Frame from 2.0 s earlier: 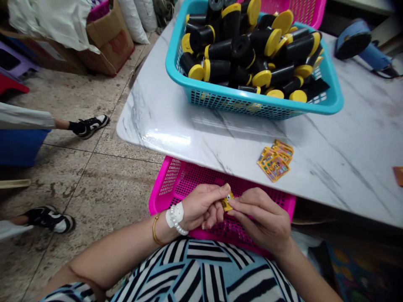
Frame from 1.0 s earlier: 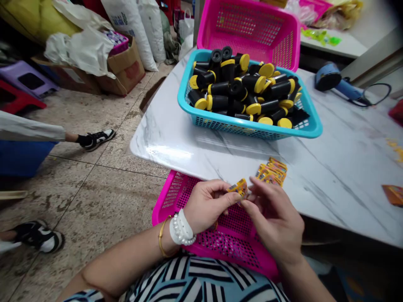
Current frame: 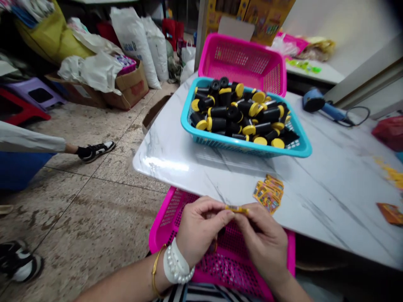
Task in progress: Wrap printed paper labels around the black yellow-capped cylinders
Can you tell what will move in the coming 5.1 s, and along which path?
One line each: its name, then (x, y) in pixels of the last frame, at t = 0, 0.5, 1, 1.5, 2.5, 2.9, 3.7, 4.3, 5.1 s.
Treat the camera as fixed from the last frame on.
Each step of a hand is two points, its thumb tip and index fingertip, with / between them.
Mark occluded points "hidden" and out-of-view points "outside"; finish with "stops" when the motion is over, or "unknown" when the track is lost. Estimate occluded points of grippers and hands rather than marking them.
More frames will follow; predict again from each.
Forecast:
yellow printed label: (237, 210) (222, 205) (220, 202) (228, 197) (226, 211) (225, 215) (228, 223) (229, 234) hidden
black yellow-capped cylinder: hidden hidden (297, 141) (249, 202) (235, 216) (228, 217) (228, 224) (229, 235) hidden
left hand: (233, 212)/(231, 215) (217, 201)/(211, 209) (218, 195)/(213, 198) (225, 190)/(219, 195) (241, 218)/(235, 207) (239, 228)/(235, 215) (233, 232)/(229, 212) (236, 224)/(226, 237) (252, 215)/(247, 212)
right hand: (239, 215)/(234, 220) (273, 155)/(270, 157) (289, 151)/(303, 129) (256, 210)/(254, 196) (240, 230)/(241, 211) (232, 232)/(239, 216) (235, 237)/(237, 226) (236, 244)/(231, 237) (259, 217)/(255, 211)

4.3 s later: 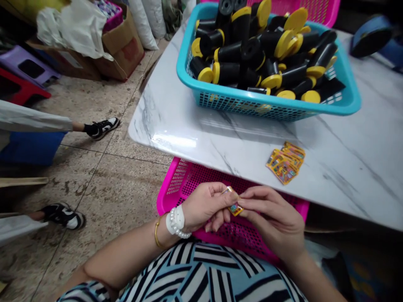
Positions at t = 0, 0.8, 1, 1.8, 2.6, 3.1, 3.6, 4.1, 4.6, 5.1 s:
black yellow-capped cylinder: (234, 204) hidden hidden hidden (222, 186) stops
yellow printed label: hidden (261, 176) (248, 192) (249, 185) (233, 173) (232, 176) (234, 173) (272, 133) (273, 131) (268, 140)
black yellow-capped cylinder: hidden hidden hidden hidden (300, 91) (300, 162) (259, 184) (296, 140) (289, 139) (278, 144)
left hand: (243, 195)/(230, 206) (263, 185)/(256, 182) (247, 179)/(242, 191) (245, 191)/(247, 190) (229, 176)/(222, 185) (227, 171)/(222, 176) (230, 166)/(228, 170) (267, 119)/(264, 131) (274, 120)/(262, 125) (291, 146)/(271, 138)
right hand: (240, 213)/(236, 207) (269, 187)/(266, 181) (260, 183)/(260, 169) (253, 186)/(251, 201) (293, 97)/(301, 99) (303, 171)/(306, 152) (271, 190)/(267, 174) (295, 150)/(301, 128) (288, 148)/(304, 130) (286, 155)/(299, 135)

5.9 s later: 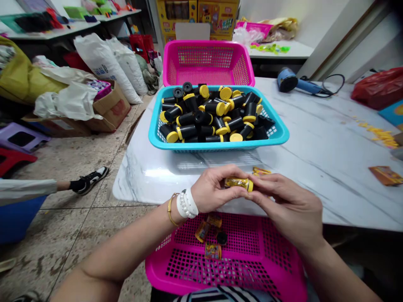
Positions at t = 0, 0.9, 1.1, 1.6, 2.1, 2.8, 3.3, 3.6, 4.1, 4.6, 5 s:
yellow printed label: (237, 184) (248, 191) (245, 184) (251, 195) (210, 234) (210, 234) hidden hidden hidden hidden hidden
black yellow-capped cylinder: (239, 185) (252, 191) (249, 184) (253, 194) (209, 244) stops
yellow printed label: hidden hidden hidden hidden (252, 187) (243, 192) (249, 173) (241, 172) (239, 177) (229, 165) (227, 164)
black yellow-capped cylinder: hidden hidden hidden hidden hidden hidden hidden hidden (238, 127) (262, 147) (250, 168)
left hand: (250, 194)/(248, 184) (249, 179)/(243, 186) (249, 186)/(247, 177) (255, 187)/(244, 186) (247, 179)/(238, 183) (245, 181)/(240, 185) (242, 175)/(242, 180) (239, 176)/(237, 176) (236, 175)/(238, 177) (223, 162)/(223, 165) (222, 161)/(222, 165)
right hand: (249, 192)/(249, 180) (254, 192)/(257, 183) (255, 190)/(257, 187) (248, 206)/(249, 189) (262, 193)/(258, 189) (247, 184)/(247, 191) (259, 174)/(256, 183) (246, 182)/(243, 187) (227, 137)/(246, 143) (266, 152)/(264, 138) (253, 172)/(251, 164)

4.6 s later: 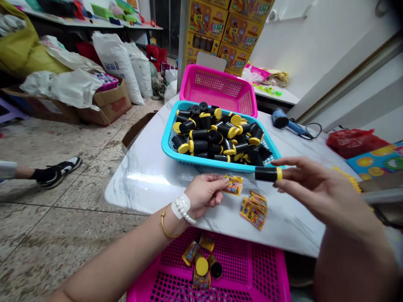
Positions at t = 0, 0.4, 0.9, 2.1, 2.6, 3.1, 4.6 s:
yellow printed label: (233, 185) (232, 183) (234, 185) (240, 196) (247, 210) (229, 251) (225, 259)
black yellow-capped cylinder: (268, 174) (253, 192) (250, 193) (241, 197) (248, 209) (230, 253) (230, 263)
yellow printed label: hidden hidden hidden hidden hidden (252, 214) (243, 189)
left hand: (228, 180)/(228, 184) (227, 179)/(228, 184) (229, 180)/(230, 184) (251, 211)/(250, 196) (257, 201)/(243, 215) (248, 191)/(240, 199) (240, 191)/(236, 187)
right hand: (273, 179)/(270, 166) (257, 196)/(255, 188) (254, 196)/(252, 189) (249, 208)/(255, 200) (253, 214)/(254, 207) (242, 268)/(239, 267) (247, 196)/(243, 204)

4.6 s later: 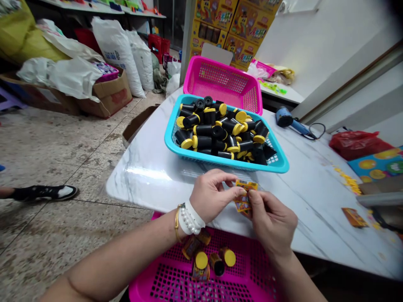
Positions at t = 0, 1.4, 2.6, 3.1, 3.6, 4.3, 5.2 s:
yellow printed label: (246, 187) (258, 203) (228, 180) (228, 187) (232, 191) (231, 199) (231, 209)
black yellow-capped cylinder: hidden hidden (247, 180) (247, 196) (245, 194) (236, 201) (233, 210)
left hand: (244, 188)/(240, 185) (258, 206)/(252, 210) (223, 177)/(220, 181) (225, 178)/(222, 182) (230, 181)/(225, 186) (248, 211)/(239, 201) (244, 219)/(243, 208)
right hand: (250, 194)/(245, 201) (260, 205)/(256, 216) (251, 185)/(247, 173) (249, 197)/(241, 180) (246, 192)/(238, 182) (239, 212)/(244, 194) (242, 225)/(247, 210)

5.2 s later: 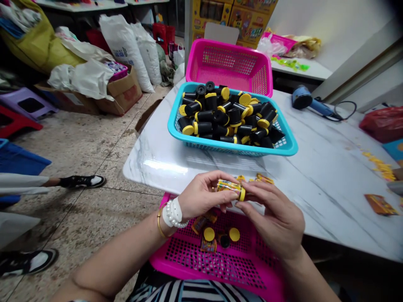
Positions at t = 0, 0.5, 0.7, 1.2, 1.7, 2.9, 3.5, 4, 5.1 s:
yellow printed label: (229, 188) (227, 194) (227, 193) (228, 205) (229, 205) (228, 213) (232, 232) (235, 251) (235, 251)
black yellow-capped cylinder: (232, 190) (229, 196) (229, 194) (230, 205) (231, 207) (230, 216) (209, 218) (236, 252) (236, 252)
black yellow-capped cylinder: hidden hidden hidden hidden hidden hidden (268, 128) (256, 172) (222, 179)
yellow printed label: (239, 186) (239, 186) (239, 186) (239, 186) (239, 186) (239, 186) (239, 186) (239, 186) (229, 214)
left hand: (240, 196)/(241, 188) (235, 197)/(237, 192) (235, 199)/(235, 194) (241, 188)/(229, 199) (239, 198)/(230, 209) (240, 209)/(230, 236) (223, 236)/(217, 219) (224, 216)/(221, 212) (231, 216)/(224, 208)
right hand: (241, 203)/(245, 189) (237, 208)/(243, 199) (234, 204)/(240, 198) (235, 216)/(235, 195) (240, 214)/(240, 206) (237, 221)/(236, 209) (253, 139)/(253, 132) (255, 181)/(254, 160) (239, 213)/(235, 207)

